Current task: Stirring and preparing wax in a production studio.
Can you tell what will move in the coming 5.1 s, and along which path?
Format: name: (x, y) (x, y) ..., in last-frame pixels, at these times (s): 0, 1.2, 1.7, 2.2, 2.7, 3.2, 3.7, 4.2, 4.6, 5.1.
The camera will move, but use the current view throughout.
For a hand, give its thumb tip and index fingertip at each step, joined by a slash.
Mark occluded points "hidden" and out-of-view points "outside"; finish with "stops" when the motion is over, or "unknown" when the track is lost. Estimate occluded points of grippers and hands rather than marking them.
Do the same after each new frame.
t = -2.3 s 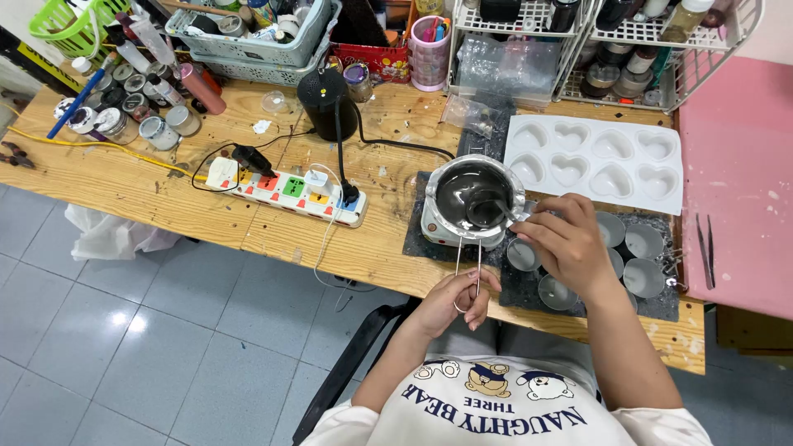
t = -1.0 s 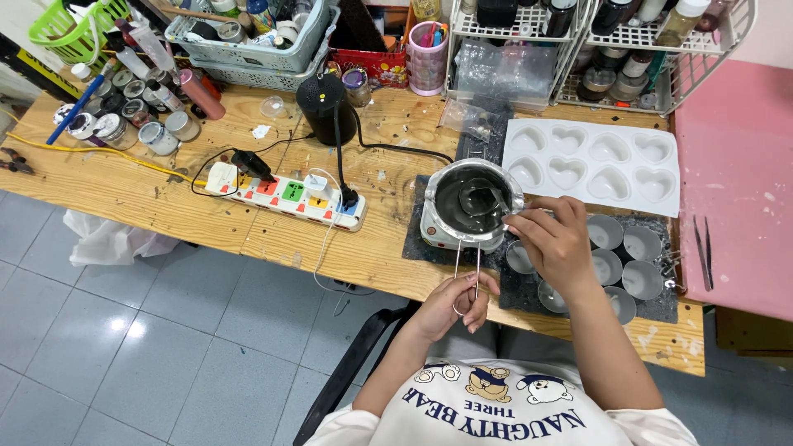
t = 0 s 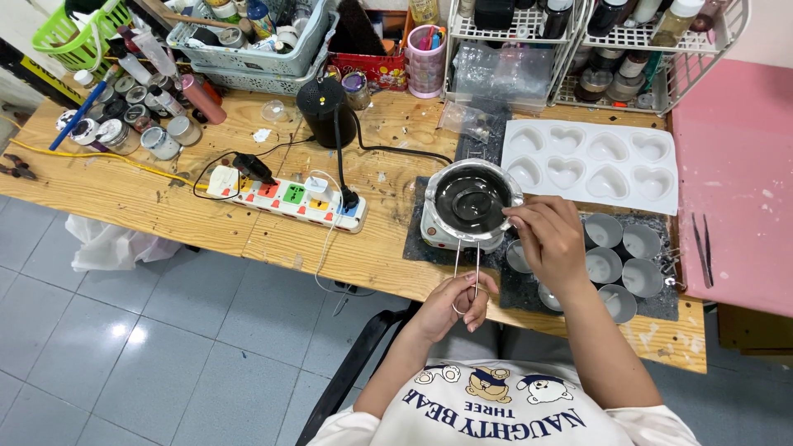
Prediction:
metal spoon: (499, 218) (501, 208) (513, 213) (504, 211) (507, 211) (503, 217) (502, 219) (507, 204) (500, 206) (497, 211)
small metal tin cup: (471, 202) (480, 211) (488, 210) (488, 203) (490, 212) (486, 213) (479, 218) (492, 201) (480, 207) (484, 212)
left hand: (472, 273)/(492, 293) (470, 271)/(492, 291) (466, 268)/(488, 286) (441, 266)/(430, 244) (447, 263)/(433, 236) stops
right hand: (512, 217)/(509, 210) (520, 227)/(517, 220) (530, 225)/(527, 219) (513, 227)/(511, 217) (517, 230)/(516, 220) (519, 231)/(518, 221) (517, 226)/(512, 219) (520, 213)/(519, 206) (513, 214)/(511, 209) (510, 220)/(508, 213)

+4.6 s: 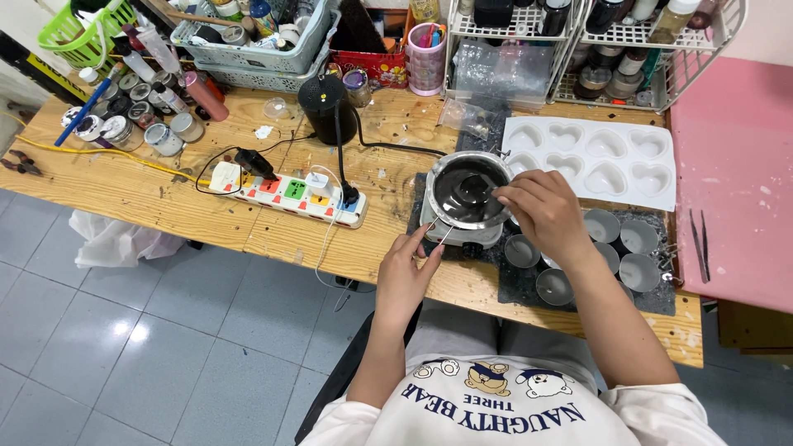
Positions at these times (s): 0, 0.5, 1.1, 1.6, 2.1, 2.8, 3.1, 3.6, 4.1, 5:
metal spoon: (488, 191) (486, 196) (494, 195) (483, 202) (491, 189) (500, 189) (485, 188) (470, 185) (494, 199) (485, 190)
left hand: (441, 250)/(429, 224) (443, 251)/(429, 224) (443, 251)/(429, 225) (443, 251)/(429, 225) (444, 251)/(431, 225) (414, 217)/(403, 199) (415, 219)/(404, 203) (416, 224)/(404, 205) stops
right hand: (501, 199)/(499, 194) (498, 205)/(497, 198) (511, 209)/(506, 200) (499, 204)/(495, 201) (503, 201)/(502, 195) (519, 190)/(515, 187) (497, 198)/(497, 192) (486, 188)/(480, 182) (511, 222)/(507, 214) (495, 192)/(495, 186)

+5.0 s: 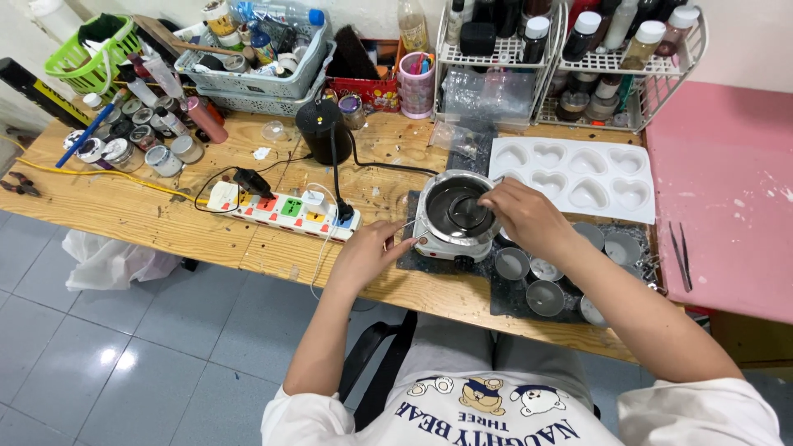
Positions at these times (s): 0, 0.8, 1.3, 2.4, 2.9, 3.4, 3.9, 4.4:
right hand: (485, 207)/(485, 201) (505, 216)/(503, 212) (509, 213)/(505, 210) (473, 221)/(472, 214) (482, 218)/(481, 209) (502, 242)/(502, 234) (479, 232)/(477, 223) (483, 211)/(484, 205)

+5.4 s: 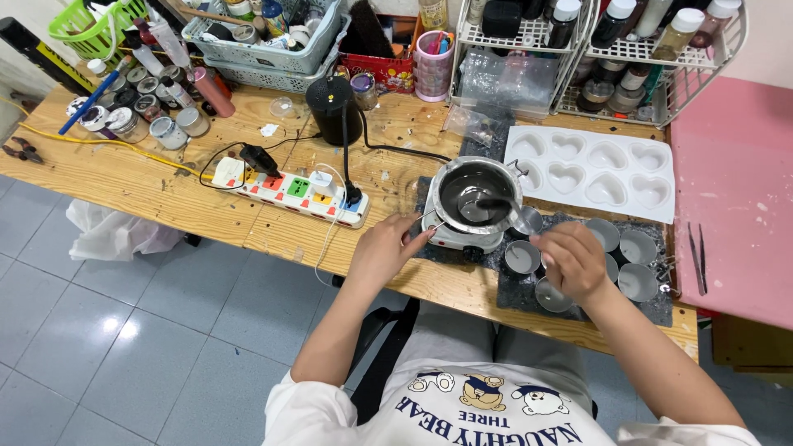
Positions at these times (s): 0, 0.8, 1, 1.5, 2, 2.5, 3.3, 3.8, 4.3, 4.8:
metal spoon: (512, 211) (508, 193) (499, 202) (513, 196) (517, 174) (508, 188) (521, 184) stops
metal tweezers: (698, 258) (698, 258) (698, 258) (698, 258) (698, 258) (698, 258) (695, 244) (541, 212) (505, 202) (537, 218)
small metal tin cup: (478, 206) (481, 204) (478, 209) (475, 211) (487, 187) (464, 207) (464, 207) (464, 207) (470, 208) (490, 202)
left hand: (432, 235)/(419, 218) (433, 237)/(419, 219) (434, 237)/(419, 220) (443, 266)/(449, 245) (469, 267)/(489, 266) (488, 274)/(505, 275) (515, 271)/(526, 275) (517, 276)/(530, 281) (515, 277)/(528, 283) (511, 273)/(523, 280)
right hand: (539, 248)/(540, 240) (547, 180)/(534, 185) (512, 210)/(510, 204) (551, 173)/(533, 185) (557, 165)/(546, 168) (526, 187)/(520, 180) (692, 255)/(705, 260) (549, 221)/(552, 212) (503, 205)/(514, 204) (539, 227)/(545, 220)

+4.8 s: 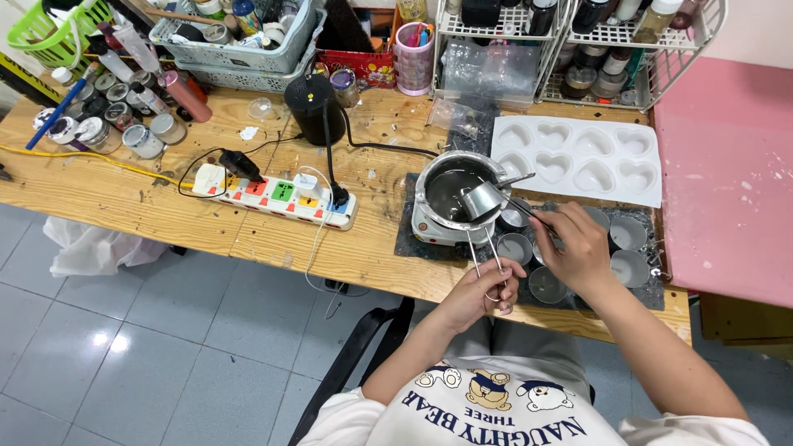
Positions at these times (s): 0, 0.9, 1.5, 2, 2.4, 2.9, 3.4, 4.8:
metal tweezers: (530, 214) (531, 215) (531, 214) (531, 215) (532, 216) (533, 216) (523, 185) (681, 194)
small metal tin cup: (482, 201) (489, 204) (489, 204) (489, 203) (490, 203) (491, 204) (479, 182) (567, 198)
left hand: (507, 270)/(519, 276) (504, 270)/(516, 276) (502, 270)/(515, 275) (502, 269)/(514, 276) (502, 269)/(514, 275) (502, 268)/(514, 275) (502, 269)/(513, 275) (491, 263)/(506, 267)
right hand: (533, 222)/(538, 215) (537, 223)/(542, 218) (538, 223)/(544, 220) (538, 225)/(544, 221) (538, 224)/(545, 221) (538, 225)/(545, 221) (527, 191)/(532, 186) (671, 189)/(675, 190)

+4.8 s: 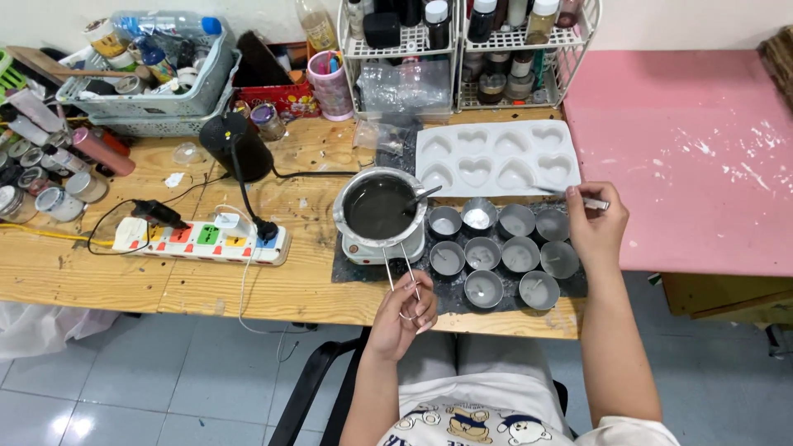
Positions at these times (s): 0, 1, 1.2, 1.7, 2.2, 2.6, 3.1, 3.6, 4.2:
metal tweezers: (571, 197) (578, 205) (536, 207) (420, 217) (548, 242) (620, 223) (606, 223) (604, 223) (599, 230)
small metal tin cup: (517, 222) (515, 195) (468, 193) (381, 217) (368, 213) stops
right hand: (568, 193)/(573, 192) (577, 192)/(584, 180) (537, 191)/(542, 182) (411, 206)/(407, 195) (538, 229)/(537, 224) (620, 228)/(629, 227) (607, 231)/(615, 232) (609, 225)/(610, 222) (430, 200)/(423, 190)

